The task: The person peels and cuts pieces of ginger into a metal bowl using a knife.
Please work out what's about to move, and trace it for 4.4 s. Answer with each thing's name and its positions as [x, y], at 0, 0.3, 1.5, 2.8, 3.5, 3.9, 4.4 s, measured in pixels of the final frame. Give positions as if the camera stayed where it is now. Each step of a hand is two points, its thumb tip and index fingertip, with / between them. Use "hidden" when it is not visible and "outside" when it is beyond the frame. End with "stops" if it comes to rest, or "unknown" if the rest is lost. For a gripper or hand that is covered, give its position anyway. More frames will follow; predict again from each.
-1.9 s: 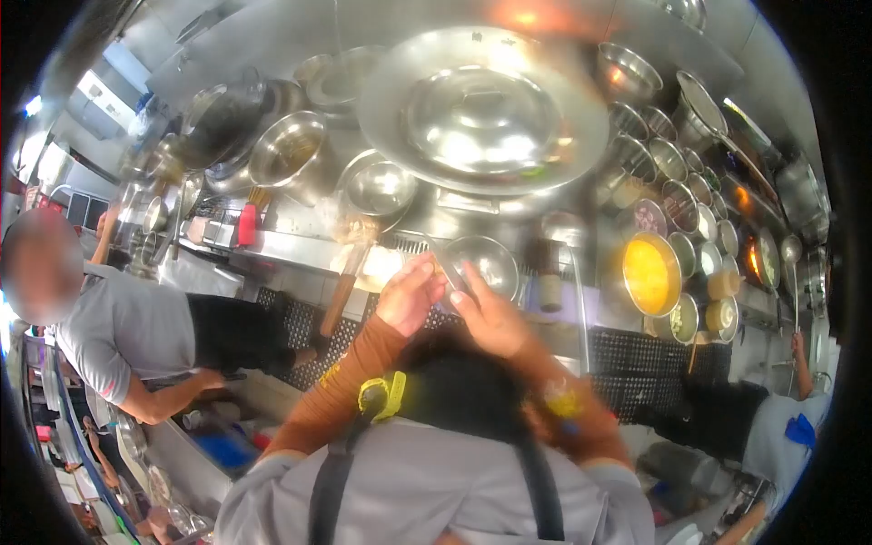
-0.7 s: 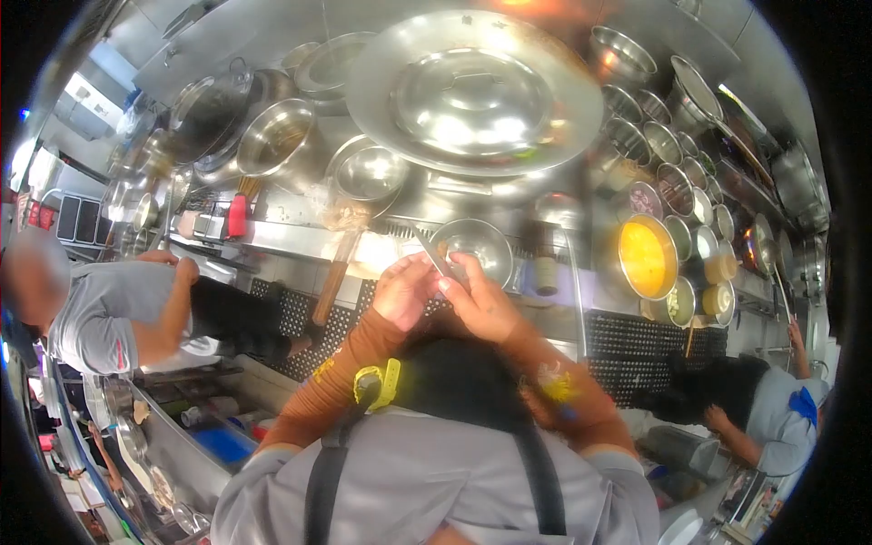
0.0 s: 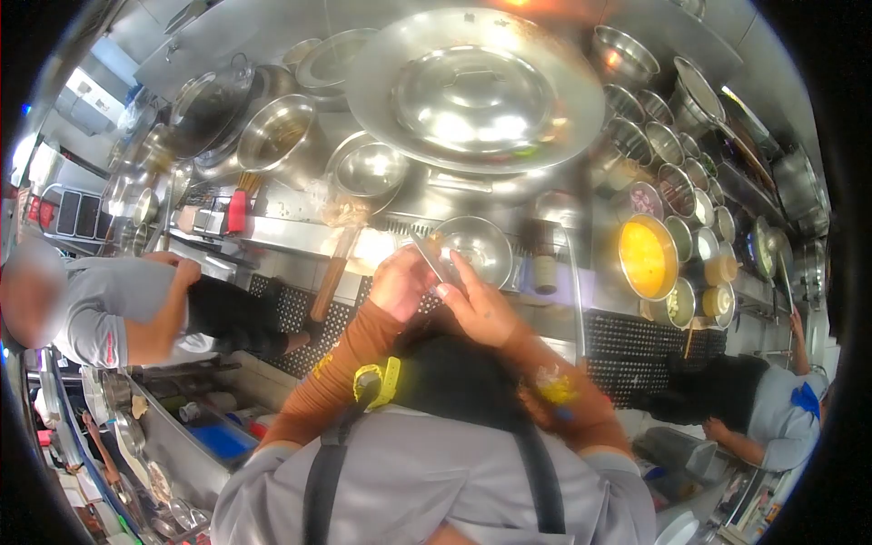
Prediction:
left hand: [418, 248]/[432, 244] [411, 244]/[426, 238] [419, 261]/[431, 252] [423, 261]/[429, 250] [427, 268]/[429, 259] [437, 276]/[439, 266] [425, 257]/[432, 248]
right hand: [444, 290]/[457, 253] [444, 293]/[456, 255] [441, 283]/[452, 250] [439, 286]/[450, 252] [439, 284]/[448, 257] [443, 274]/[443, 269] [447, 275]/[450, 250]

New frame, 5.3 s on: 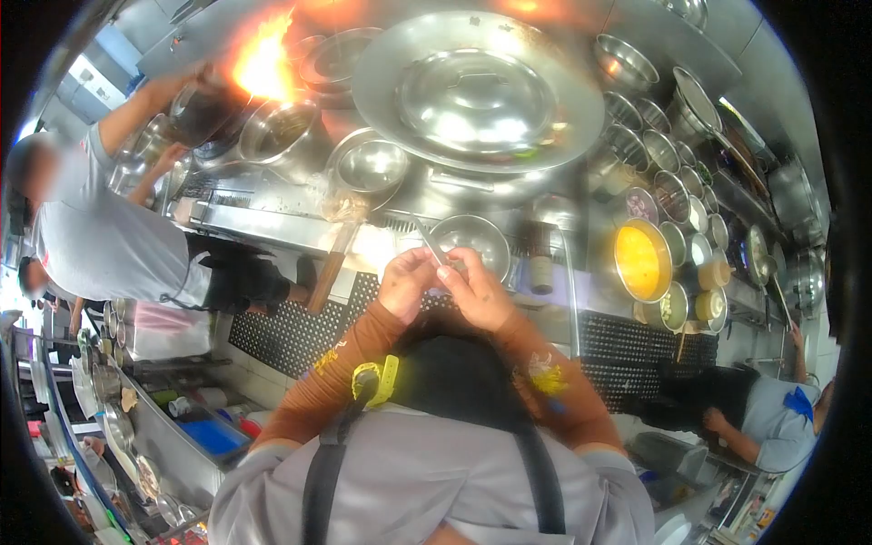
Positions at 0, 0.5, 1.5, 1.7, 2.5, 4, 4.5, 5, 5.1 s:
left hand: [436, 262]/[441, 254] [426, 247]/[433, 236] [427, 251]/[434, 238] [427, 252]/[435, 242] [439, 261]/[445, 254] [428, 252]/[434, 239] [430, 250]/[435, 240] [437, 262]/[446, 251] [436, 263]/[446, 250]
right hand: [445, 271]/[450, 258] [442, 274]/[451, 245] [441, 275]/[451, 244] [442, 276]/[451, 245] [447, 266]/[454, 254] [451, 268]/[460, 243] [441, 275]/[449, 244] [444, 271]/[451, 254] [445, 268]/[452, 254]

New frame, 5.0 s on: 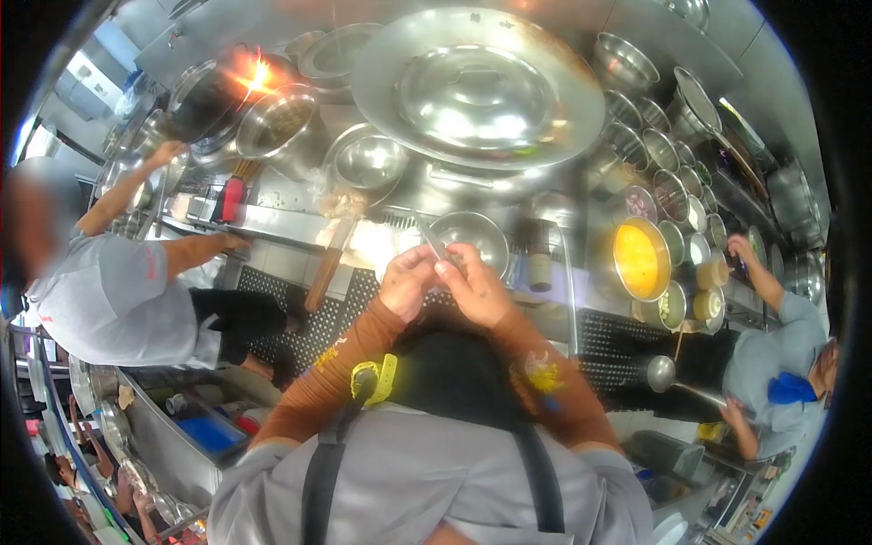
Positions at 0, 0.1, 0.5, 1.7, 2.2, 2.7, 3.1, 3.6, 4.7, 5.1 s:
small knife: [435, 244] [434, 244] [432, 248] [436, 245] [447, 230] [436, 247] [436, 249] [449, 230] [435, 245] [444, 241]
small ginger piece: hidden hidden hidden hidden [444, 259] [446, 259] [447, 259] [449, 259] [438, 245] [434, 240]
right hand: [443, 267]/[450, 250] [444, 264]/[451, 250] [440, 272]/[452, 242] [443, 270]/[453, 239] [458, 254]/[464, 242] [443, 271]/[451, 241] [444, 272]/[451, 240] [459, 255]/[464, 247] [444, 269]/[448, 249] [455, 263]/[463, 237]

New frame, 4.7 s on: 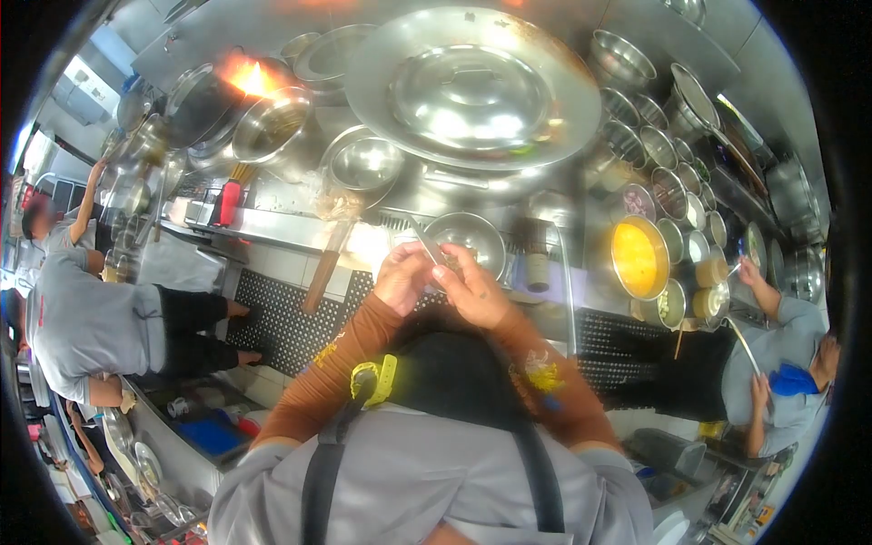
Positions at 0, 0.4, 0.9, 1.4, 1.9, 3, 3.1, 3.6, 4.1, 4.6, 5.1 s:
small knife: [431, 248] [439, 244] [436, 244] [436, 244] [433, 246] [436, 239] [443, 232] [422, 251] stops
right hand: [440, 271]/[443, 252] [451, 265]/[459, 239] [444, 267]/[451, 240] [444, 267]/[456, 237] [441, 270]/[451, 240] [446, 264]/[451, 245] [454, 260]/[457, 247] [430, 277]/[441, 243] stops

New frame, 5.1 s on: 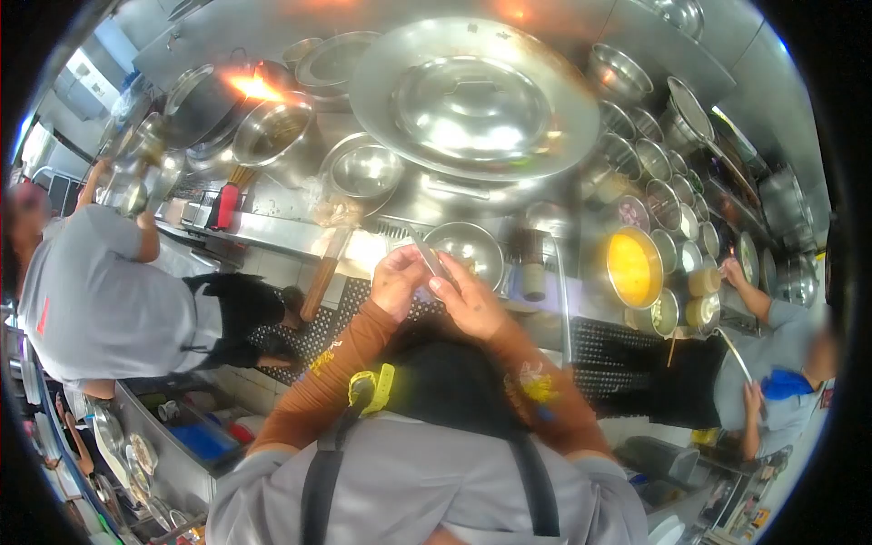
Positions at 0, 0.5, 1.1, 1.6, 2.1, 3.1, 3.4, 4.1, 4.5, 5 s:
small knife: [429, 259] [428, 257] [426, 260] [434, 258] [424, 260] [428, 259] [428, 258] [432, 257] [433, 256] [447, 242]
right hand: [436, 282]/[442, 255] [436, 282]/[443, 254] [435, 283]/[440, 257] [440, 281]/[449, 254] [432, 286]/[442, 252] [434, 280]/[444, 251] [434, 282]/[444, 252] [437, 281]/[447, 252] [441, 278]/[449, 250] [456, 264]/[461, 249]

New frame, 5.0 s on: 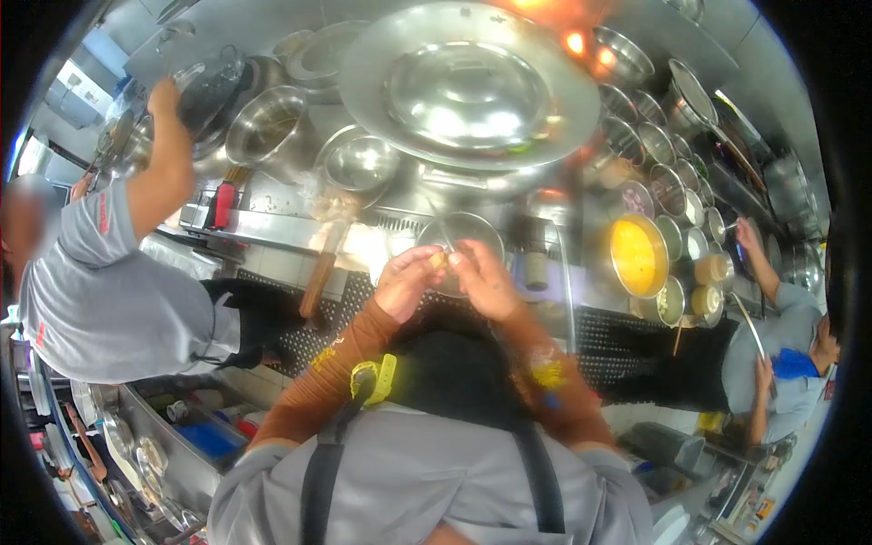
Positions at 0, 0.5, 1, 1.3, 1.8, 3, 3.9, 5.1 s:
small ginger piece: [448, 258] [400, 204] [363, 164] stops
large knobby ginger piece: hidden hidden hidden hidden hidden [319, 195] [337, 206] [425, 256]
left hand: [428, 263]/[437, 249] [402, 243]/[404, 232] [326, 178]/[325, 172] [307, 207]/[306, 204] [315, 204]/[313, 193] [308, 195]/[304, 195] [325, 189]/[316, 188] [418, 261]/[420, 238]
right hand: [454, 258]/[459, 241] [463, 251]/[461, 235] [453, 250]/[455, 237] [432, 245]/[437, 235] [405, 240]/[413, 233] [455, 244]/[451, 237] [464, 256]/[456, 247] [466, 255]/[449, 241]

